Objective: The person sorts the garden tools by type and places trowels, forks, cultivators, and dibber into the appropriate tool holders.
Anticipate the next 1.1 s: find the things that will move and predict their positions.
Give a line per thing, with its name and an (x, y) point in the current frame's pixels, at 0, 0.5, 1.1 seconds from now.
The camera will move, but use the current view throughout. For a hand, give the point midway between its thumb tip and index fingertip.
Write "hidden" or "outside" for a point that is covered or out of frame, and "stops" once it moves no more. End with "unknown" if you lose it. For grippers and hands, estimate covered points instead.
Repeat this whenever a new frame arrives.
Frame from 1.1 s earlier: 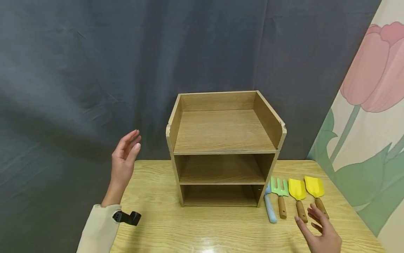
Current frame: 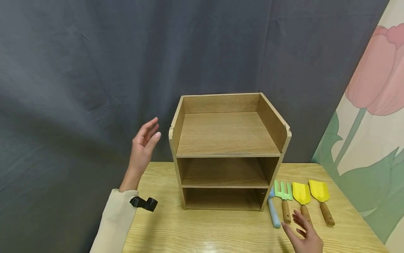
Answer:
left hand: (163, 127) (170, 125) (177, 125)
right hand: (294, 215) (285, 215) (282, 217)

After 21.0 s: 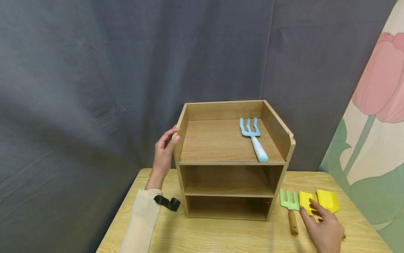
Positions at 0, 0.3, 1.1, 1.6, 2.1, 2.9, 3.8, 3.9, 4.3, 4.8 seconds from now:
right hand: (311, 204) (308, 205) (307, 213) (306, 217) (305, 220) (302, 224) (298, 228) stops

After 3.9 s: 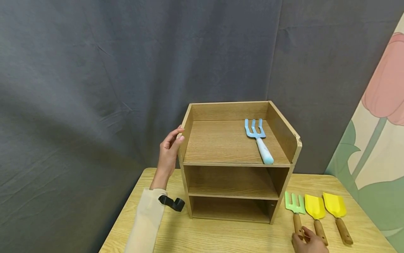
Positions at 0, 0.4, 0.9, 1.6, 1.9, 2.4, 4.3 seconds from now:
right hand: (303, 231) (304, 232) (305, 232) (307, 232) (307, 230) (309, 230) (317, 221)

